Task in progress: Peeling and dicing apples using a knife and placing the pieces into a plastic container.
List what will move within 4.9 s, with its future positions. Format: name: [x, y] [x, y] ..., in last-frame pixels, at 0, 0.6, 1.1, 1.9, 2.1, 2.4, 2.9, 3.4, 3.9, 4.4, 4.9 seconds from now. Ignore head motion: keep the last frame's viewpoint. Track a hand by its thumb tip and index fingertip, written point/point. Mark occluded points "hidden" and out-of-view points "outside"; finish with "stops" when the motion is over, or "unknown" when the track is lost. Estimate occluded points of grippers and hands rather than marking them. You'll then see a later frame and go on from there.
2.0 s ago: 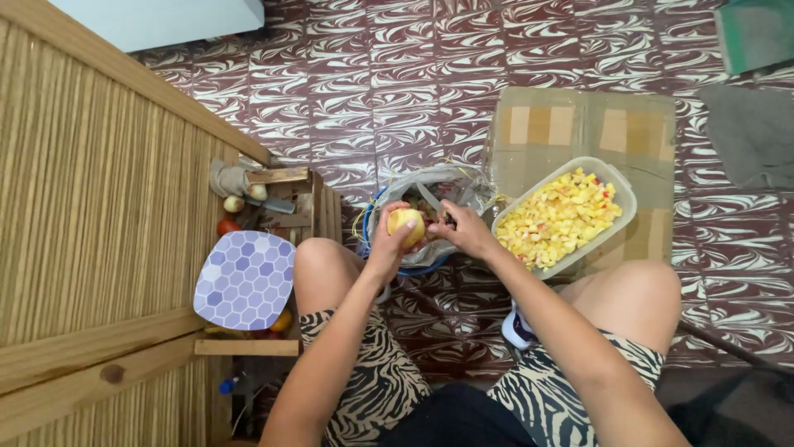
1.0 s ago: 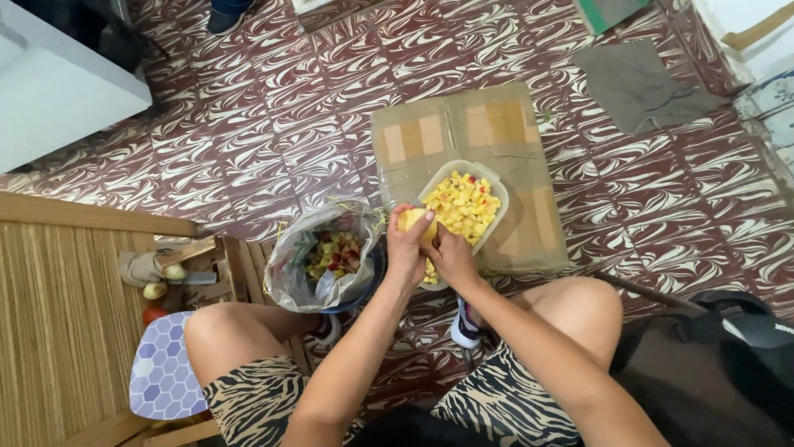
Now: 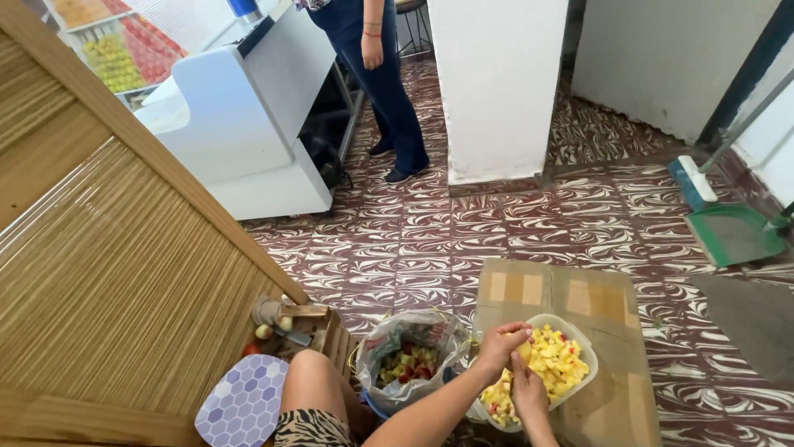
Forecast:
small kitchen knife: hidden hidden hidden [559, 355] [562, 347] [563, 357] [540, 371] [538, 359] [537, 369] [536, 359] [524, 371]
peeled apple: [521, 350] [512, 346] [507, 359] [539, 358] [538, 351] [526, 356] [531, 353] [528, 352] [535, 358] [526, 351] [521, 355]
left hand: [530, 332]/[533, 329] [531, 340]/[530, 339] [529, 348]/[530, 345] [534, 369]/[538, 346] [536, 351]/[538, 341] [524, 341]/[525, 338] [522, 332]/[538, 337] [518, 329]/[539, 338] [536, 337]/[542, 344] [546, 351]/[541, 339] [527, 335]/[537, 338]
right hand: [513, 353]/[506, 371] [513, 350]/[497, 372] [523, 348]/[528, 381] [538, 366]/[550, 362] [537, 356]/[547, 352] [549, 380]/[552, 376] [538, 395]/[541, 397] [537, 390]/[540, 389] [532, 389]/[535, 393] [534, 382]/[529, 390] [532, 383]/[530, 382]

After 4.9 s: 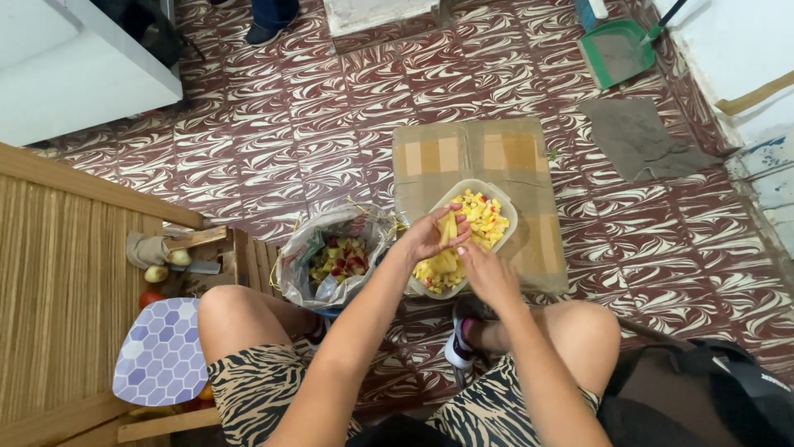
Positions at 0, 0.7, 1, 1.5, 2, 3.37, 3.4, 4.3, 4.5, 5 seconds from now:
small kitchen knife: [454, 245] [485, 237] [474, 235] [473, 226] [473, 227] [481, 225] [480, 228] [485, 217] [478, 233] [460, 239]
peeled apple: [448, 227] [448, 228] [453, 229] [448, 218] [453, 225] [441, 261] [441, 261] hidden hidden [436, 254]
left hand: [450, 205]/[460, 205] [462, 206]/[465, 219] [469, 210]/[467, 226] [458, 192]/[465, 212] [469, 207]/[471, 220] [470, 217]/[473, 212] [470, 219]/[474, 213] [459, 273]/[453, 251] [452, 277]/[454, 257] [454, 270]/[436, 247]
right hand: [463, 255]/[460, 253] [491, 250]/[480, 247] [480, 242]/[473, 241] [491, 236]/[485, 231] [483, 233]/[478, 227] [491, 232]/[489, 229] [493, 234]/[490, 231] [493, 232]/[494, 227] [481, 243]/[485, 241] [449, 249]/[454, 265]

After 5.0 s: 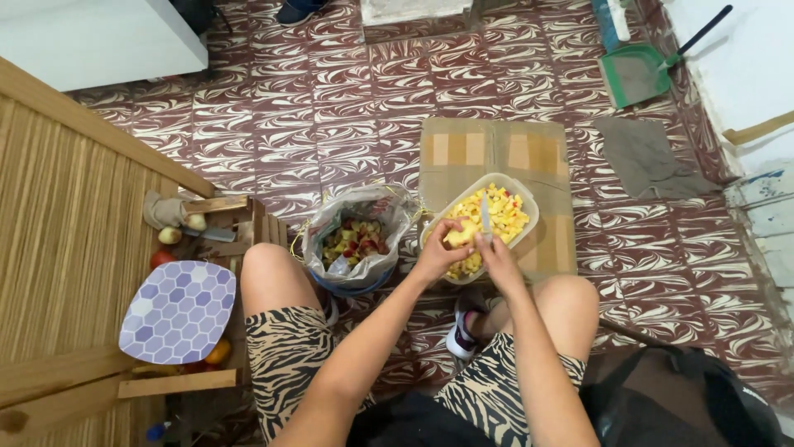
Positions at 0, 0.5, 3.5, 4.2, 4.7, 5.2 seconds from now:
small kitchen knife: [486, 220] [470, 226] [460, 209] [365, 206] [365, 207] [375, 219]
peeled apple: [460, 233] [466, 241] [442, 231] [342, 221] [340, 223] [361, 225]
left hand: [477, 249]/[461, 227] [474, 260]/[460, 220] [438, 238]/[441, 231] [348, 227]/[344, 214] [349, 228]/[345, 214] [368, 233]/[366, 219]
right hand: [476, 228]/[477, 245] [461, 250]/[478, 252] [445, 236]/[451, 224] [362, 214]/[364, 224] [359, 215]/[368, 226] [369, 222]/[377, 242]

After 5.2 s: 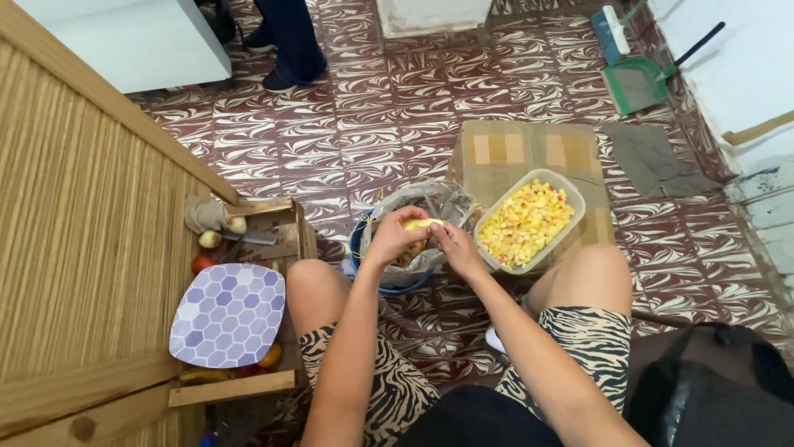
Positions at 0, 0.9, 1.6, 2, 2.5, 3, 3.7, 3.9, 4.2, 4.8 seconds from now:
small kitchen knife: [435, 219] [524, 224] [523, 215] [516, 224] [517, 221] [514, 219] [537, 218] [531, 223] [525, 223] [518, 216]
peeled apple: [422, 225] [497, 237] [500, 236] [505, 237] [498, 239] [498, 241] [481, 226] [444, 232] [369, 230] [417, 230]
left hand: [432, 232]/[427, 219] [502, 234]/[496, 228] [511, 237]/[503, 227] [521, 243]/[514, 231] [513, 242]/[508, 232] [516, 246]/[511, 237] [490, 228]/[479, 211] [441, 229]/[440, 211] [364, 219]/[366, 208] [414, 216]/[417, 212]
right hand: [432, 222]/[436, 242] [530, 228]/[516, 251] [524, 226]/[515, 246] [520, 227]/[515, 251] [519, 229]/[507, 244] [518, 230]/[506, 249] [528, 227]/[525, 248] [517, 232]/[523, 252] [512, 231]/[527, 246] [506, 228]/[509, 241]

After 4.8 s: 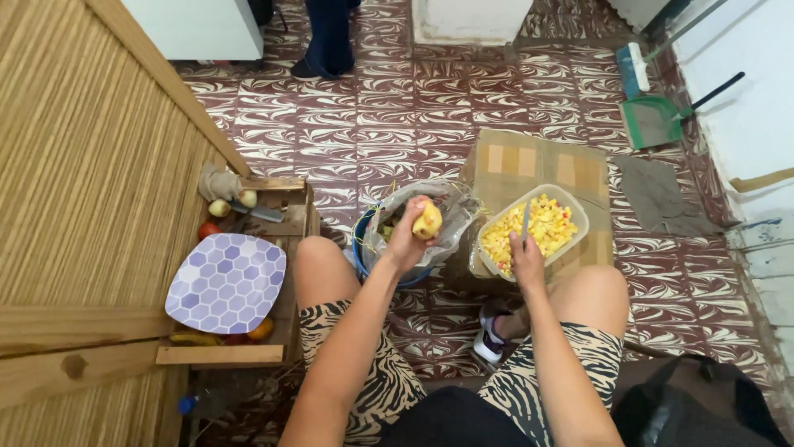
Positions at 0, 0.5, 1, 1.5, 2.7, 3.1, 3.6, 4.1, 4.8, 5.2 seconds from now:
small kitchen knife: [525, 223] [468, 218] [479, 235] [483, 239] [535, 164] [485, 143] [491, 141] [508, 165] [540, 211] [526, 213]
peeled apple: [427, 221] [457, 230] [468, 221] [473, 224] [457, 228] [428, 200] [424, 190] [485, 221] [502, 235] [508, 231]
small apple chunk: hidden hidden hidden hidden [490, 154] [485, 154] [489, 154] [516, 197] [529, 215] [534, 222]
left hand: [425, 207]/[429, 204] [468, 227]/[463, 217] [487, 222]/[472, 203] [492, 229]/[479, 213] [469, 226]/[456, 217] [431, 188]/[425, 185] [430, 180]/[427, 176] [507, 213]/[504, 203] [523, 229]/[519, 220] [526, 221]/[519, 215]
right hand: [511, 233]/[512, 247] [443, 255]/[469, 235] [462, 241]/[474, 251] [483, 233]/[483, 267] [512, 187]/[520, 182] [480, 165]/[490, 151] [483, 166]/[496, 159] [510, 207]/[514, 212] [521, 224]/[527, 226] [523, 223]/[525, 230]

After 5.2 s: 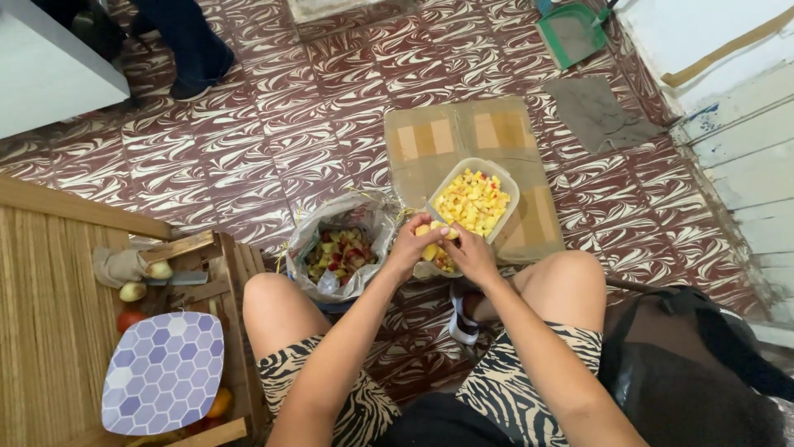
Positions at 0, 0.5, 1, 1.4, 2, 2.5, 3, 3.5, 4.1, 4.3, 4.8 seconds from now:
small kitchen knife: [439, 220] [434, 222] hidden hidden hidden [453, 207] [457, 206] [462, 202] [447, 209] [451, 209] [451, 215]
left hand: [443, 228]/[436, 220] [454, 233]/[441, 221] [452, 247]/[455, 228] [447, 234]/[446, 222] [444, 232]/[446, 222] [445, 227]/[444, 221] stops
right hand: [437, 234]/[445, 236] [440, 236]/[456, 251] [445, 240]/[458, 251] [449, 232]/[463, 251] [454, 230]/[471, 254] [453, 219]/[450, 234] [460, 215]/[463, 239] [461, 211]/[458, 231] [449, 217]/[442, 233] [453, 215]/[446, 231] [454, 215]/[454, 239]

